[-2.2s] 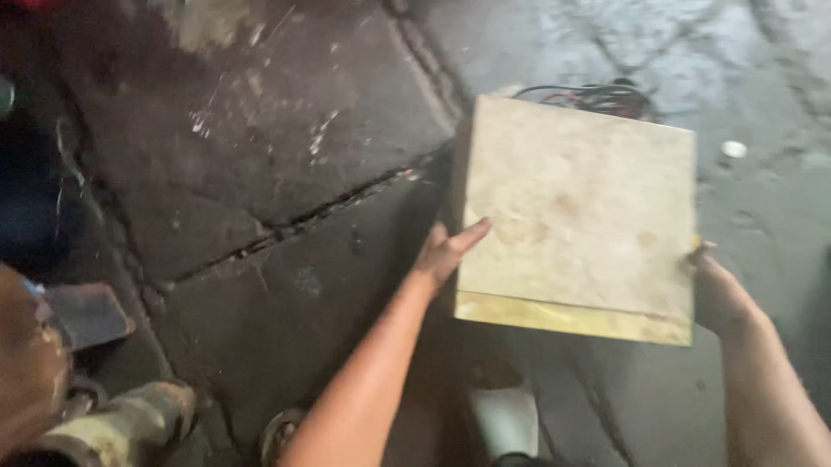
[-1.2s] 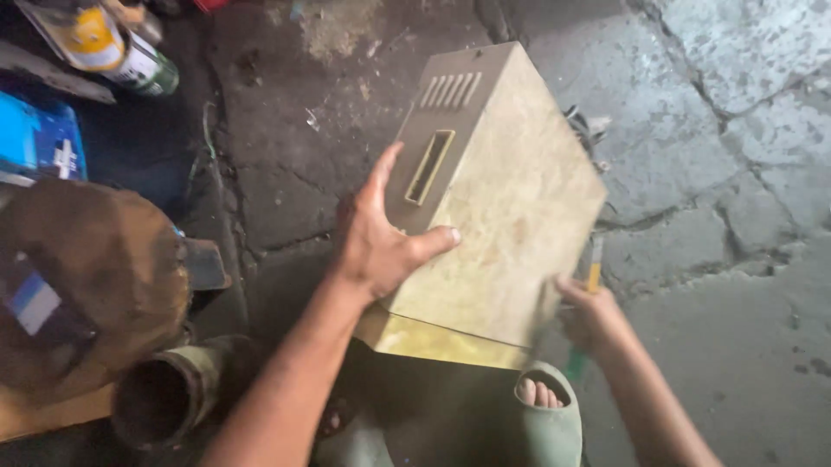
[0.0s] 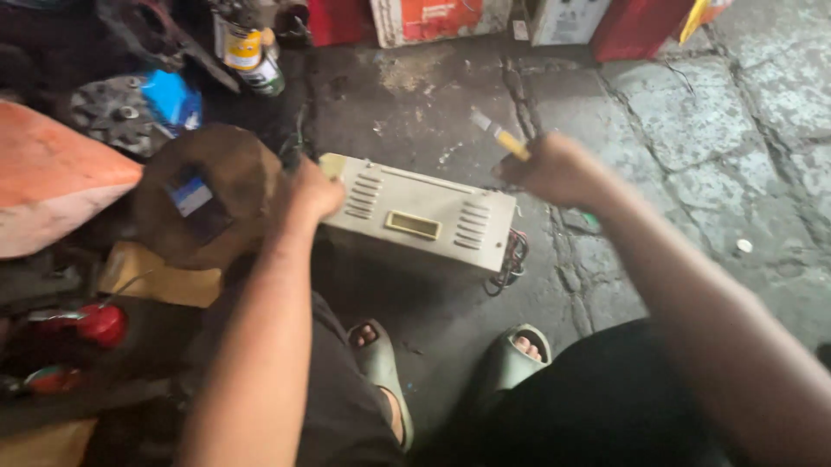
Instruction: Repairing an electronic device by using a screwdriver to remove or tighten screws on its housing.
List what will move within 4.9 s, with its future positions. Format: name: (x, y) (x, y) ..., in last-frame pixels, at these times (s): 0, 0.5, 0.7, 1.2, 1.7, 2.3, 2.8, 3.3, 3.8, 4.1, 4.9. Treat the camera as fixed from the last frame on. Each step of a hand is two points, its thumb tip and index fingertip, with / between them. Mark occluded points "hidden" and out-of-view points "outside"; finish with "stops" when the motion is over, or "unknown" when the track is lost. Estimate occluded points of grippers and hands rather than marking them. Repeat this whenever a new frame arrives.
beige metal inverter box: (415, 223) (430, 222) (435, 217) (447, 229) (440, 243) stops
green-handled screwdriver: (532, 162) (526, 213) (528, 230) (504, 292) (554, 193) (517, 100) (501, 74) (475, 77) (477, 85) (473, 85) (461, 90)
left hand: (345, 173)/(305, 147) (360, 154)/(358, 148) (378, 139)/(373, 120) (466, 142)/(460, 113) (485, 141)/(526, 89) (489, 159)/(492, 149) (480, 137)/(487, 128) (465, 138)/(473, 130) (467, 141)/(474, 133) stops
right hand: (503, 172)/(527, 178) (500, 230)/(529, 227) (499, 246)/(535, 252) (469, 299)/(488, 309) (544, 217)/(541, 185) (542, 49)/(557, 41) (503, 73)/outside (481, 78)/outside (486, 87)/(492, 7) (479, 88)/(484, 8) (464, 95)/(457, 39)

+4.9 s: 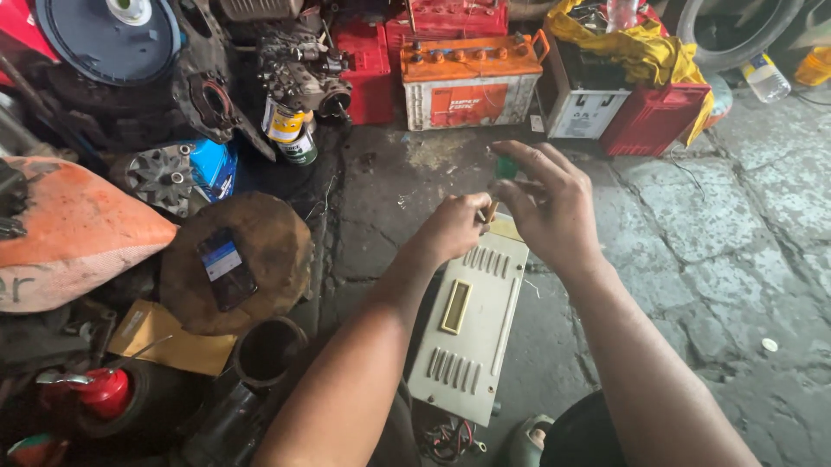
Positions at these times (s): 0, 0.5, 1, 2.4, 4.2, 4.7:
green-handled screwdriver: (500, 184) (502, 194) (501, 198) hidden (496, 220) (497, 211)
right hand: (501, 188)/(498, 144) (514, 174)/(505, 137) (531, 137)/(515, 168) (515, 119)/(498, 158) (506, 144)/(520, 180) (513, 130)/(527, 169)

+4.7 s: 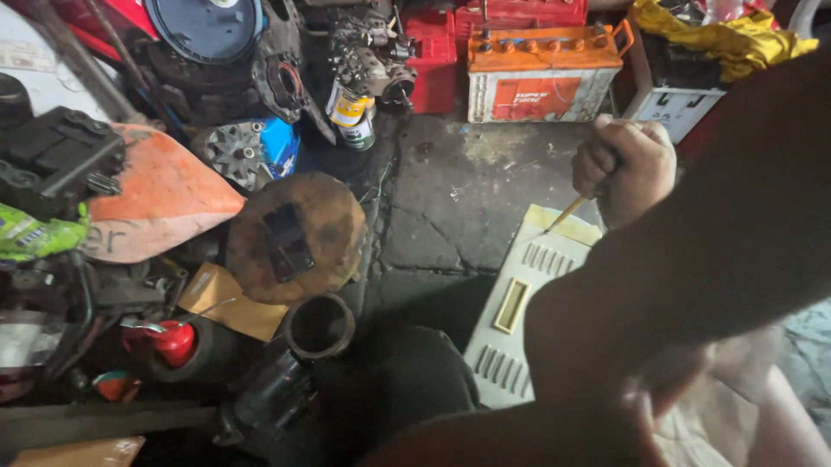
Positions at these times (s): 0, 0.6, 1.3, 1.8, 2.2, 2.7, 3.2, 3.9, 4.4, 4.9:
green-handled screwdriver: (578, 202) (604, 196) (595, 196) (611, 179) (607, 180) (610, 186) (598, 177) (585, 176) (586, 173) (596, 179)
right hand: (607, 120)/(618, 161) (638, 118)/(616, 140) (641, 129)/(601, 167) (602, 195)/(619, 190) (607, 197)/(606, 179) (596, 193)/(608, 183) (585, 189)/(608, 181) (576, 194)/(593, 172) (578, 193)/(584, 183) (588, 196)/(597, 188)

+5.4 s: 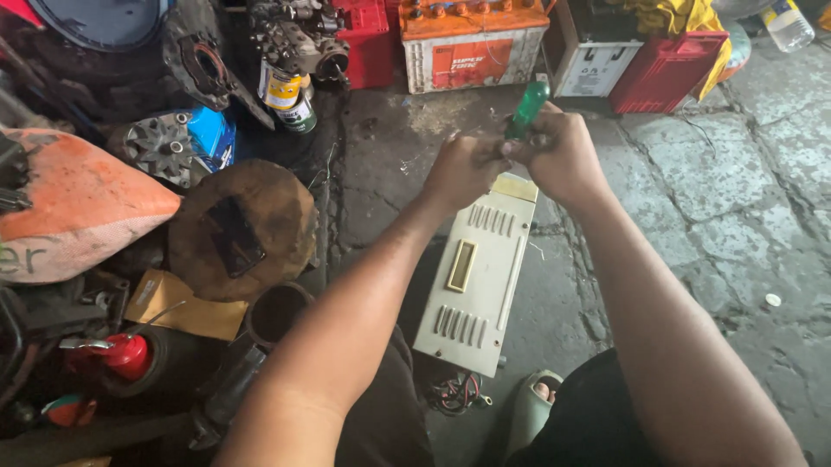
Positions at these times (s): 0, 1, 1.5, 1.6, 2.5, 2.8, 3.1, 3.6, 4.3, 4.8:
green-handled screwdriver: (515, 130) (509, 135) (518, 133) (523, 133) (561, 122) (584, 119) (580, 136) (595, 138) (616, 142) (574, 166)
small screw: hidden hidden hidden hidden (479, 182) (447, 178) (395, 210) (390, 258) hidden hidden
left hand: (510, 165)/(512, 154) (502, 170)/(506, 157) (510, 171)/(505, 161) (513, 172)/(506, 162) (476, 181)/(484, 175) (448, 186)/(452, 179) (400, 208)/(400, 207) (392, 258)/(390, 257) (419, 179)/(423, 170) (557, 207)/(562, 196)
right hand: (504, 151)/(506, 132) (501, 153)/(503, 148) (499, 156)/(501, 145) (501, 155)/(507, 144) (544, 136)/(542, 117) (567, 136)/(562, 118) (580, 142)/(576, 125) unknown

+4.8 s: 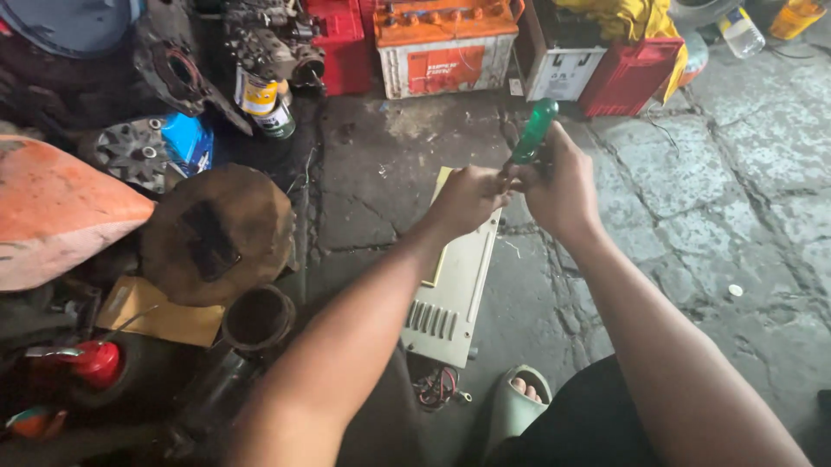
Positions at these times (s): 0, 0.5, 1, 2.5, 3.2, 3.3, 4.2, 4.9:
green-handled screwdriver: (521, 156) (525, 157) (516, 157) (512, 161) (529, 163) (524, 162) (511, 169) (513, 171)
left hand: (509, 197)/(513, 186) (510, 207)/(515, 195) (504, 207)/(512, 197) (514, 212)/(516, 202) (504, 211)/(508, 206) (504, 208)/(509, 203) (507, 204)/(515, 197) (510, 211)/(513, 197)
right hand: (519, 168)/(527, 139) (523, 174)/(523, 140) (511, 174)/(510, 141) (488, 132)/(503, 173) (503, 176)/(529, 155) (505, 177)/(529, 167) (504, 186)/(506, 179) (521, 157)/(526, 131)

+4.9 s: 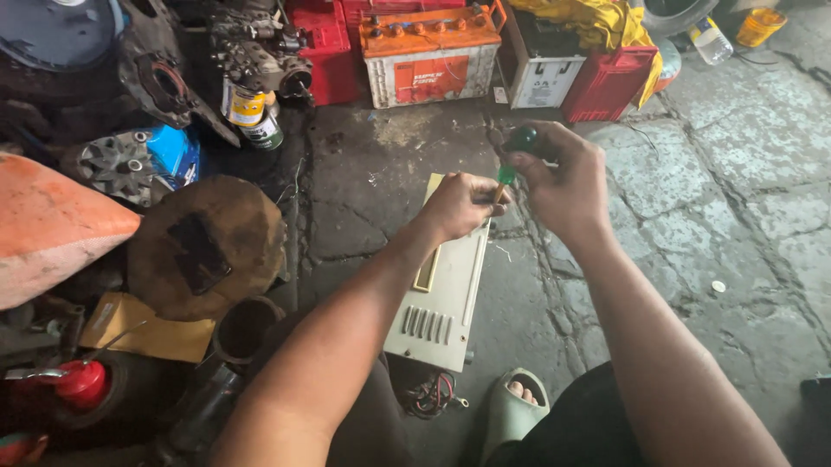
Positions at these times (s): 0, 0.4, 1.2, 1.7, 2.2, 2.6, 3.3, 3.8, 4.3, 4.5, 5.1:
green-handled screwdriver: (508, 173) (514, 174) (518, 169) (514, 172) (514, 170) (517, 170) (517, 167) (505, 163) (522, 163) (521, 157) (519, 157)
left hand: (506, 211)/(508, 198) (504, 211)/(507, 198) (508, 210)/(506, 196) (509, 210)/(502, 199) (511, 212)/(505, 200) (510, 196)/(518, 178) (511, 196)/(514, 183) (506, 195)/(515, 185) (518, 203)/(502, 190) (513, 196)/(513, 184) (505, 191)/(517, 172)
right hand: (514, 158)/(518, 133) (520, 148)/(529, 122) (532, 147)/(521, 119) (528, 152)/(519, 118) (529, 152)/(521, 120) (526, 145)/(529, 113) (525, 152)/(528, 105) (515, 159)/(509, 123) (510, 179)/(513, 147) (512, 166)/(520, 150) (508, 168)/(521, 151)

